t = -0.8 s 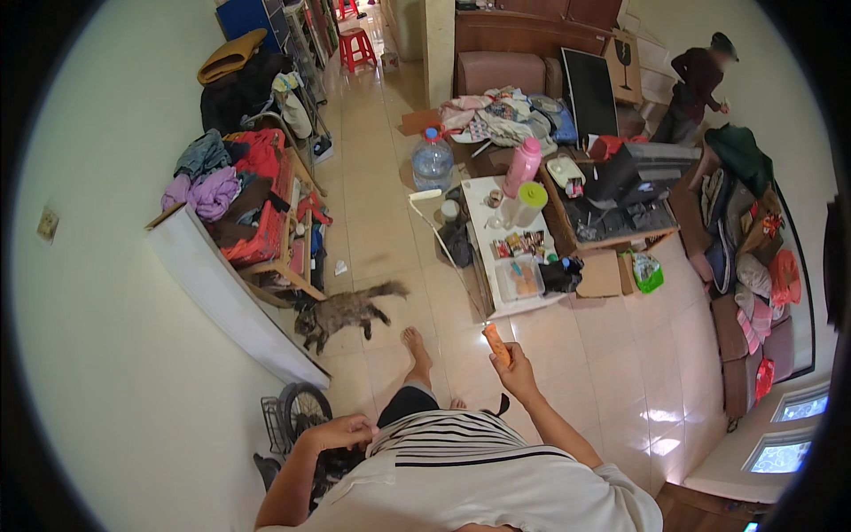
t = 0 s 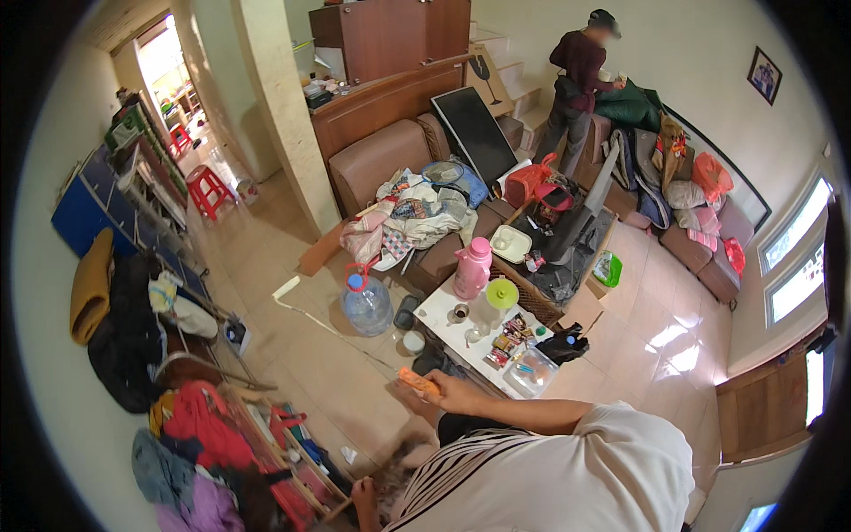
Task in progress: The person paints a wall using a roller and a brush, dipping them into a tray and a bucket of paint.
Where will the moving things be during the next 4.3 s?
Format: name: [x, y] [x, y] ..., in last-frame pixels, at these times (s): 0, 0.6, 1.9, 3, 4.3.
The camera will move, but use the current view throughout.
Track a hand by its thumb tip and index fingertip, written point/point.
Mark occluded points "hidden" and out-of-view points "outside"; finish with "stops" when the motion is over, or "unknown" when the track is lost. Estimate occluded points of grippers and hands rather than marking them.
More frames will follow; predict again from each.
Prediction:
long paint roller with orange handle: [348, 340] [252, 219] [208, 148] [220, 142] [209, 129]
small white paint bucket: [249, 192] [249, 192] [249, 192] [249, 192] [216, 158]
left hand: [367, 479]/[373, 482] [261, 366]/[266, 374] [196, 191]/[198, 195] [229, 165]/[229, 170] [203, 138]/[204, 140]
right hand: [422, 394]/[427, 381] [287, 248]/[295, 244] [216, 154]/[222, 153] [221, 137]/[226, 137] [208, 129]/[212, 127]

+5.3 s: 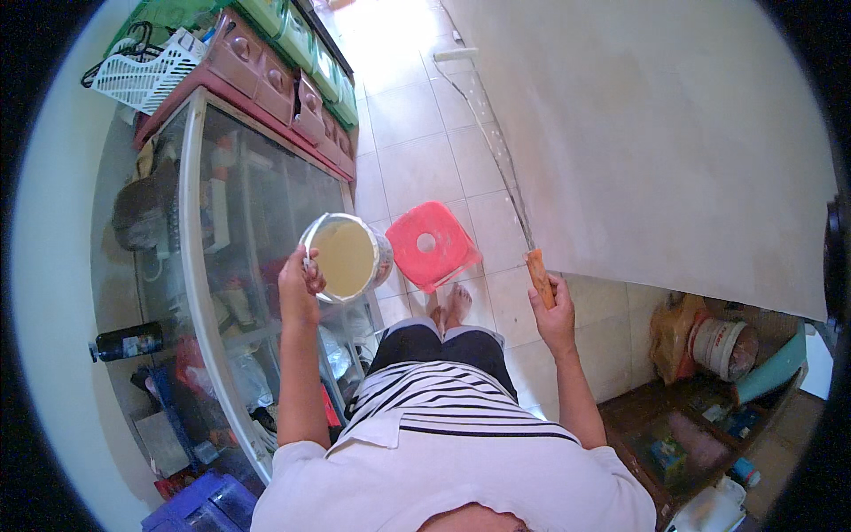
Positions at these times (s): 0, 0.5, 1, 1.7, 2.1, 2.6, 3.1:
long paint roller with orange handle: [504, 181] [507, 174] [505, 161] [515, 157] [494, 139] [435, 76] outside
small white paint bucket: [347, 258] [341, 236] [304, 202] [323, 200] [288, 193] [289, 144] [294, 64]
left hand: [299, 247]/[314, 253] [290, 208]/[306, 214] [240, 171]/[257, 177] [251, 164]/[269, 171] [220, 154]/[237, 159] [238, 107]/[252, 111] [261, 4]/[266, 13]
right hand: [531, 292]/[545, 278] [534, 277]/[547, 266] [534, 271]/[547, 259] [539, 265]/[550, 254] [527, 251]/[540, 237] [477, 171]/[491, 158] outside

